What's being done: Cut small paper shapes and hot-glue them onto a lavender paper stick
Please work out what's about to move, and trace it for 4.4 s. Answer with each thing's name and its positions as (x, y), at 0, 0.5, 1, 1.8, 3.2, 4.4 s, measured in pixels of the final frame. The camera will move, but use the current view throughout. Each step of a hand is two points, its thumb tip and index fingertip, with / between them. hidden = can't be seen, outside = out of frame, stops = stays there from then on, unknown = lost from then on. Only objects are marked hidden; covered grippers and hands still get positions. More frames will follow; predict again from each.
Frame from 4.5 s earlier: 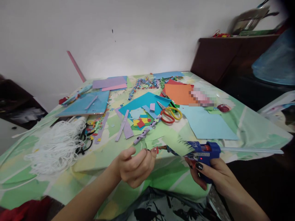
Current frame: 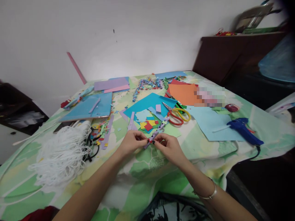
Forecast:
lavender paper stick with dots: (157, 132) (154, 131) (152, 131) (152, 129) (154, 128) (177, 116)
tiny paper cutout: (151, 141) (150, 139) (150, 140) (151, 139) (150, 138) (157, 135)
left hand: (148, 142)/(148, 143) (147, 140)/(148, 138) (147, 143)/(148, 136) (147, 144)/(150, 143) (144, 138)/(149, 134) (158, 140)/(156, 136)
right hand: (155, 142)/(153, 143) (155, 140)/(155, 142) (154, 140)/(155, 142) (154, 140)/(155, 142) (154, 141)/(152, 140) (159, 135)/(165, 135)

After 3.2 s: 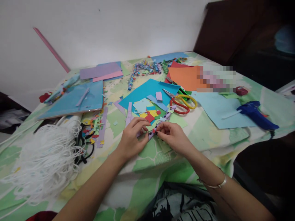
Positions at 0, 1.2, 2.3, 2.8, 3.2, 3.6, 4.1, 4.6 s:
lavender paper stick with dots: (162, 121) (213, 99) (186, 75) (131, 94) (124, 87) stops
tiny paper cutout: (153, 131) (164, 128) (146, 113) hidden hidden hidden hidden hidden
yellow paper square: (148, 115) (148, 115) (148, 115) (148, 115) (148, 115) (148, 115) (143, 105) (144, 103)
small light blue paper scrap: (142, 105) (142, 105) (142, 105) (142, 105) (142, 105) (142, 105) (147, 102) (148, 99)
left hand: (147, 132)/(152, 127) (165, 134)/(162, 129) (149, 120)/(143, 117) (122, 112)/(120, 113) (137, 114)/(135, 112) (151, 114)/(142, 111) (146, 110)/(141, 102) (141, 104)/(140, 103)
right hand: (158, 134)/(156, 133) (167, 129)/(173, 127) (176, 122)/(172, 116) (192, 142)/(187, 147) (189, 136)/(186, 142) (160, 105)/(157, 105) (154, 109)/(153, 98) (155, 108)/(154, 100)

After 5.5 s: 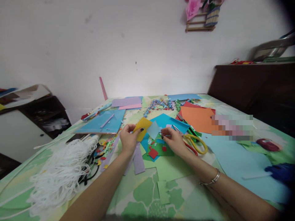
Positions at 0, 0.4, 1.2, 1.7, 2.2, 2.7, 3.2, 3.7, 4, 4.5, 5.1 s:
yellow paper square: (142, 129) (141, 126) (153, 129) (154, 126) (156, 125) (154, 124) (154, 125) (155, 124) (155, 126) (154, 129) (156, 130)
left hand: (141, 128)/(136, 128) (138, 124)/(136, 125) (148, 134)/(143, 132) (157, 138)/(156, 134) (156, 136)/(154, 135) (153, 134)/(150, 136) (153, 134)/(147, 138) (154, 135)/(149, 136) (155, 136)/(146, 134) (159, 140)/(151, 131) (157, 141)/(150, 133)
right hand: (164, 137)/(160, 132) (161, 139)/(155, 131) (161, 137)/(161, 134) (163, 137)/(163, 133) (164, 136)/(166, 133) (163, 135)/(167, 135) (162, 135)/(168, 136) (163, 134)/(168, 135) (162, 135)/(168, 136) (160, 141)/(166, 134) (161, 142)/(164, 130)

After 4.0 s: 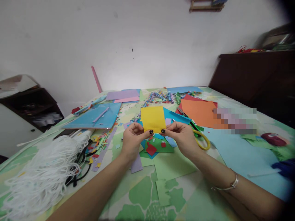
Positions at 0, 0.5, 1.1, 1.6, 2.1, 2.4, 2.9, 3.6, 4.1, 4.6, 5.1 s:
yellow paper square: (153, 120) (152, 123) (154, 125) (154, 123) (155, 123) (158, 122) (159, 149) (165, 153) (161, 154) stops
green and black utility knife: (195, 125) (195, 125) (195, 125) (195, 125) (195, 125) (195, 125) (195, 125) (195, 125) (195, 124) (193, 115) (227, 121)
left hand: (154, 132)/(144, 129) (158, 136)/(149, 125) (156, 137)/(148, 128) (153, 137)/(148, 127) (153, 137)/(146, 128) (148, 134)/(142, 127) (159, 148)/(157, 142) (168, 157)/(166, 151) (174, 208)/(170, 187) (136, 178)/(137, 176) (115, 158)/(119, 153)
right hand: (162, 131)/(168, 132) (160, 137)/(166, 129) (160, 138)/(164, 125) (163, 135)/(166, 123) (160, 137)/(159, 138) (162, 134)/(163, 137) (172, 161)/(164, 162) (191, 126)/(193, 123) (193, 123)/(195, 120) (191, 119)/(193, 116) (219, 127)/(223, 121)

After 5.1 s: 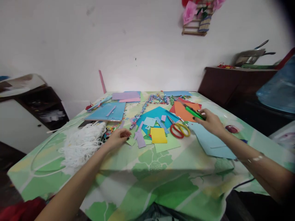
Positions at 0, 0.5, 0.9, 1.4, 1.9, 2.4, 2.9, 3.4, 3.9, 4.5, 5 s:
yellow paper square: (159, 136) (159, 135) (160, 137) (161, 137) (159, 140) (160, 141) stops
green and black utility knife: (194, 112) (192, 148) (194, 149) (193, 151) (196, 147) (205, 148) (202, 149) (203, 150) (198, 151) stops
left hand: (128, 138)/(130, 135) (155, 143)/(160, 144) (157, 143)/(163, 146) (156, 142)/(163, 144) (158, 146)/(163, 143) (155, 146)/(166, 151) (158, 147)/(169, 150) (159, 147)/(168, 145) (160, 146)/(168, 149) (162, 147)/(167, 150) (158, 146)/(169, 150)
right hand: (194, 118)/(198, 115) (197, 153)/(195, 149) (201, 153)/(193, 146) (199, 153)/(192, 148) (202, 150)/(196, 144) (211, 153)/(205, 146) (207, 153)/(202, 147) (207, 153)/(201, 147) (203, 153)/(197, 148) stops

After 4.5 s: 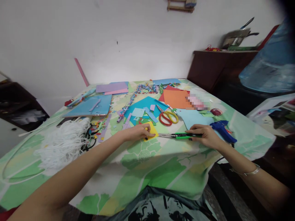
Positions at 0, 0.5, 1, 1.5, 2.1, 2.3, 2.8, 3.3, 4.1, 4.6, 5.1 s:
green and black utility knife: (183, 136) (182, 137) (181, 137) (180, 137) (179, 138) (179, 138) (177, 138) (178, 139) (175, 140) (173, 141) (172, 141)
left hand: (150, 136)/(155, 138) (146, 135)/(157, 138) (146, 136)/(155, 137) (147, 138)/(151, 139) (146, 137)/(151, 139) (146, 137)/(152, 139) (147, 137)/(151, 139) (146, 138)/(149, 139) (146, 138)/(149, 139) stops
right hand: (190, 136)/(184, 134) (189, 137)/(183, 134) (188, 138)/(183, 134) (188, 139)/(182, 135) (186, 139)/(181, 135) (186, 139)/(180, 135) (185, 139)/(179, 135) (184, 139)/(178, 135) (182, 140)/(176, 136) (181, 141)/(175, 138) (179, 142)/(174, 138)

